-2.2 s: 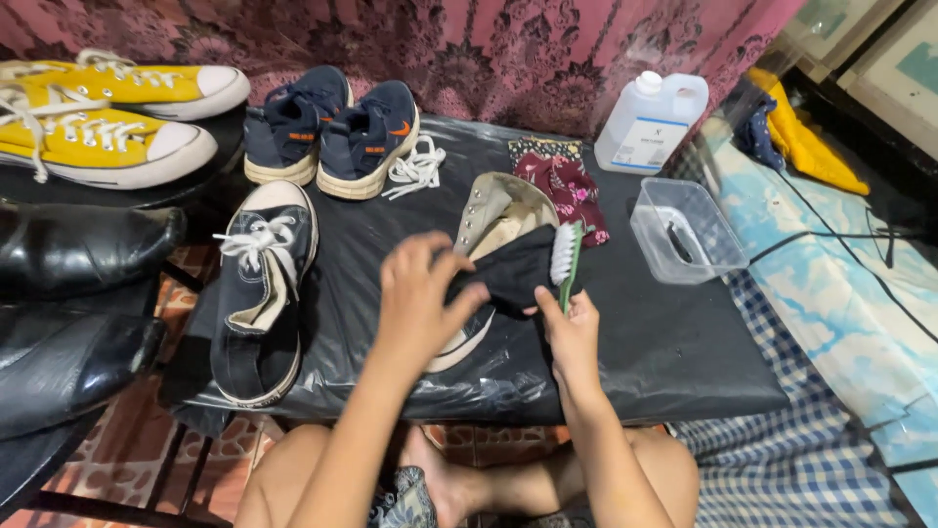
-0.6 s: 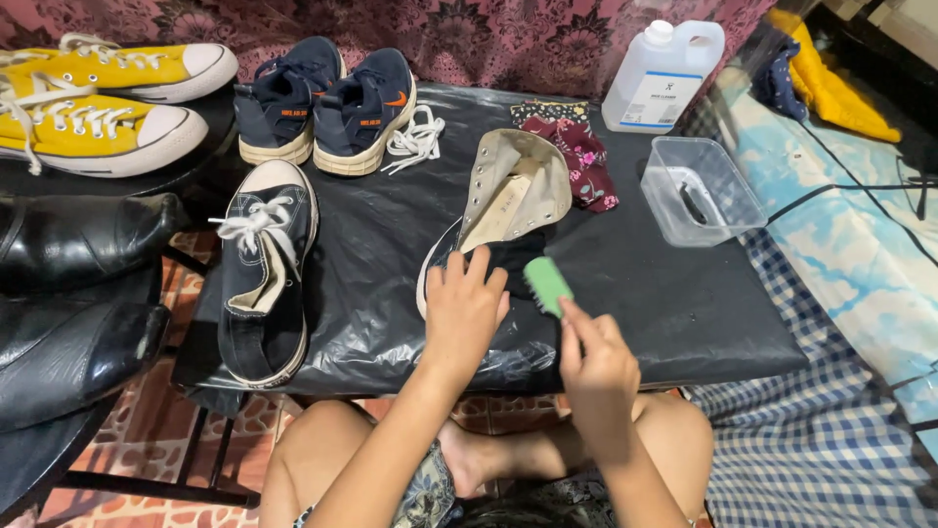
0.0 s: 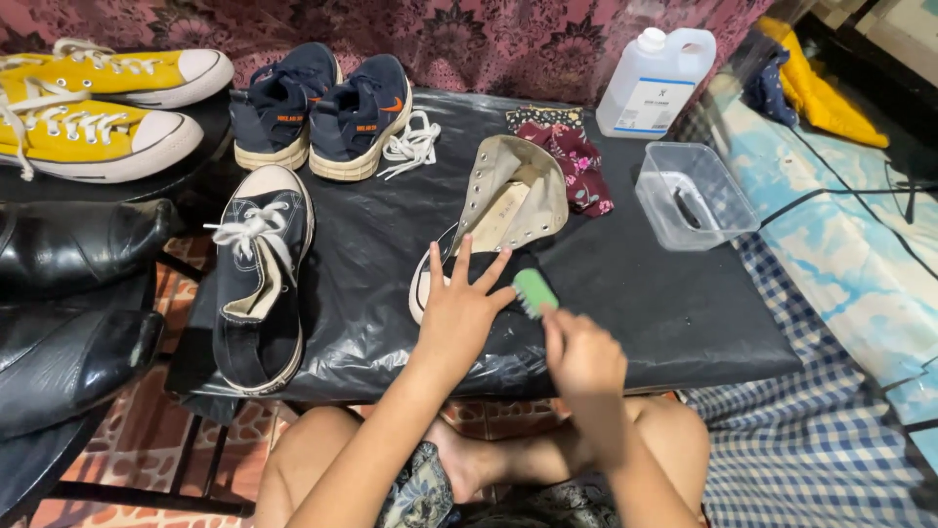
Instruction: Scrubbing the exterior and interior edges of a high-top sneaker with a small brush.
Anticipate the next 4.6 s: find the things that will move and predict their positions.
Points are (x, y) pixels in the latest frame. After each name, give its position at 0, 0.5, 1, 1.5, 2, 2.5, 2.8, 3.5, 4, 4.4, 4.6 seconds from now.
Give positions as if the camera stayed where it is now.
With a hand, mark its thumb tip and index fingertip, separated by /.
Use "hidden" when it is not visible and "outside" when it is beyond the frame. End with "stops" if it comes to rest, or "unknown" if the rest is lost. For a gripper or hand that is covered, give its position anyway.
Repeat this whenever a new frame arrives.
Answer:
green scrub brush with white bristles: (542, 302) (549, 294) (531, 322) (553, 301) (536, 277) (545, 292) (542, 277) (543, 334) (538, 325) (542, 333) (537, 280)
left hand: (494, 305)/(505, 299) (488, 309)/(503, 298) (500, 307)/(498, 301) (500, 318)/(515, 294) (519, 327)/(518, 315) (522, 330)/(514, 320) (519, 328)/(515, 319) (515, 334)/(512, 327) stops
right hand: (546, 323)/(551, 322) (556, 314)/(562, 323) (540, 336)/(540, 316) (557, 322)/(552, 306) (542, 294)/(537, 282) (550, 315)/(550, 295) (546, 296)/(541, 281) (560, 369)/(543, 333) (545, 361)/(541, 321) (551, 359)/(545, 320) (542, 303)/(540, 277)

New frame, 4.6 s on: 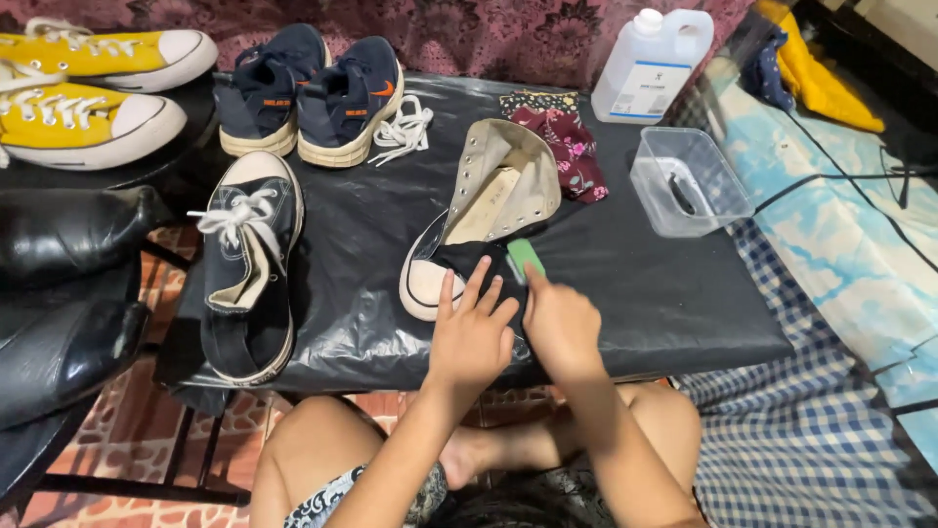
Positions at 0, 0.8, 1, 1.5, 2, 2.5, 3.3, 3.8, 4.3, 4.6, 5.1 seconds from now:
green scrub brush with white bristles: (529, 271) (550, 319) (539, 271) (527, 264) (526, 259) (529, 266) (539, 308) (543, 321) (545, 311) (532, 263) (533, 259)
right hand: (535, 294)/(533, 268) (562, 363)/(546, 319) (548, 296)/(535, 269) (530, 280)/(519, 255) (530, 278)/(520, 250) (536, 283)/(523, 262) (547, 339)/(541, 302) (549, 356)/(545, 322) (553, 342)/(540, 312) (534, 279)/(526, 262) (533, 272)/(526, 252)

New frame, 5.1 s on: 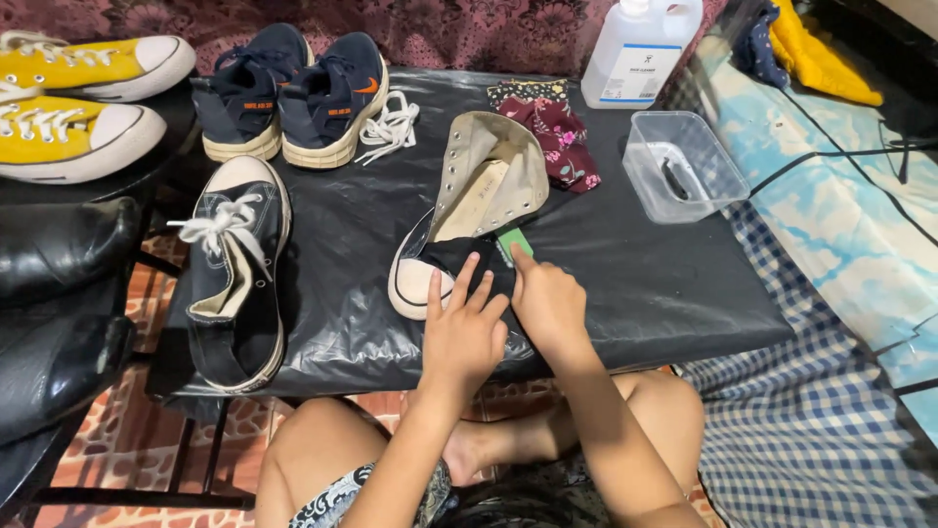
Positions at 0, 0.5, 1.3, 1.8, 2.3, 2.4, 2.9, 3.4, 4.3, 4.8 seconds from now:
green scrub brush with white bristles: (520, 257) (529, 252) (528, 287) (536, 248) (511, 274) (531, 267) (505, 269) (519, 281) (557, 280) (559, 282)
left hand: (496, 318)/(501, 309) (496, 319)/(498, 309) (495, 318)/(500, 306) (492, 310)/(503, 277) (461, 289)/(464, 252) (460, 289)/(463, 253) (464, 291)/(457, 255) (463, 291)/(451, 253) (473, 262)/(475, 264) (468, 262)/(463, 269)
right hand: (521, 270)/(513, 250) (534, 269)/(525, 250) (535, 313)/(523, 282) (541, 265)/(537, 243) (507, 312)/(506, 273) (532, 292)/(529, 263) (507, 298)/(509, 290) (524, 309)/(513, 281) (561, 306)/(556, 273) (558, 310)/(556, 273)

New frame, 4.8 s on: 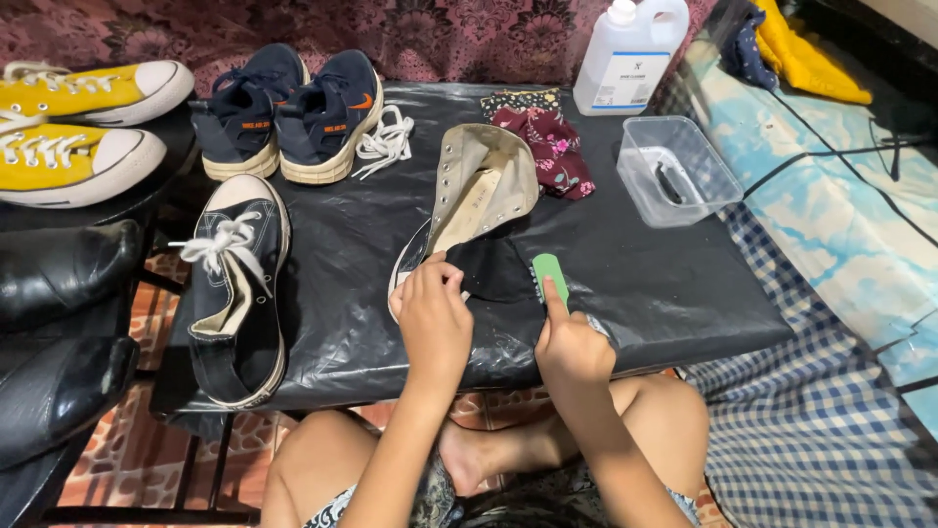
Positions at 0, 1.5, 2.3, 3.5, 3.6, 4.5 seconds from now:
green scrub brush with white bristles: (553, 289) (548, 290) (548, 289) (520, 311) (504, 281) (535, 311)
left hand: (460, 272)/(455, 280) (479, 285)/(465, 273) (468, 328)/(467, 319) (450, 346)/(449, 348) (452, 353)/(450, 324) (517, 384)/(477, 363)
right hand: (553, 317)/(549, 280) (550, 319)/(542, 281) (548, 315)/(544, 280) (542, 340)/(522, 313) (522, 310)/(506, 277) (554, 334)/(546, 302)

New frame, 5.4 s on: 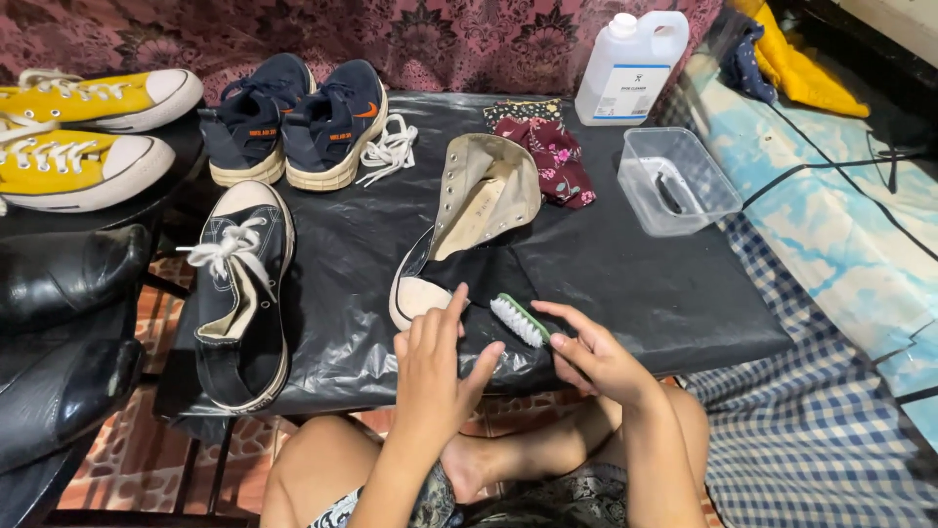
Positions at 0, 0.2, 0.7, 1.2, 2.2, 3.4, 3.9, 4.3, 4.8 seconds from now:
green scrub brush with white bristles: (531, 326) (530, 319) (496, 298) (529, 264) (519, 271) (505, 280) (515, 274) (497, 272) (516, 283)
left hand: (500, 349)/(463, 288) (515, 362)/(502, 346) (459, 345)/(468, 295) (445, 284)/(417, 232) (462, 272)/(443, 261) (349, 246)/(359, 279) (425, 264)/(390, 224) (429, 277)/(416, 233) (433, 278)/(423, 234)
right hand: (558, 340)/(537, 307) (557, 334)/(536, 304) (512, 324)/(504, 286) (535, 292)/(528, 268) (534, 292)/(523, 266) (523, 301)/(508, 278) (525, 302)/(512, 271) (503, 303)/(501, 286) (527, 302)/(517, 289)

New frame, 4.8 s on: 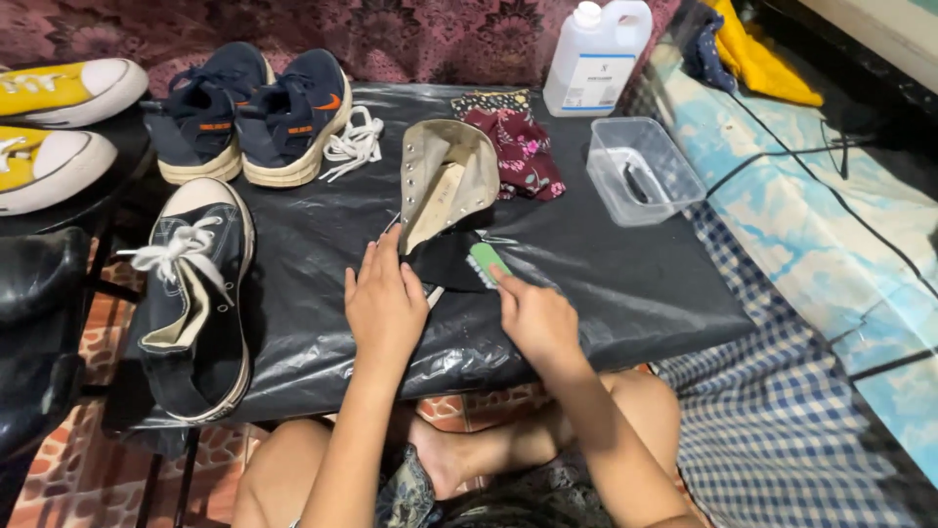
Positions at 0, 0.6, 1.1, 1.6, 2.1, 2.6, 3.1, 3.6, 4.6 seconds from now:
green scrub brush with white bristles: (492, 273) (521, 228) (535, 226) (487, 247) (485, 248) (482, 257) (470, 252) (467, 241) (454, 242)
left hand: (407, 269)/(396, 224) (486, 284)/(496, 257) (465, 289)/(465, 279) (385, 382)/(393, 370) (443, 436)/(438, 430) (387, 371)/(321, 332) (392, 335)/(366, 324) (499, 328)/(476, 280) (429, 304)/(404, 274)
right hand: (504, 291)/(494, 279) (529, 250)/(523, 220) (542, 253)/(537, 220) (504, 274)/(496, 245) (504, 274)/(494, 245) (498, 282)/(490, 252) (488, 277)/(506, 220) (487, 267)/(474, 216) (472, 264)/(464, 252)

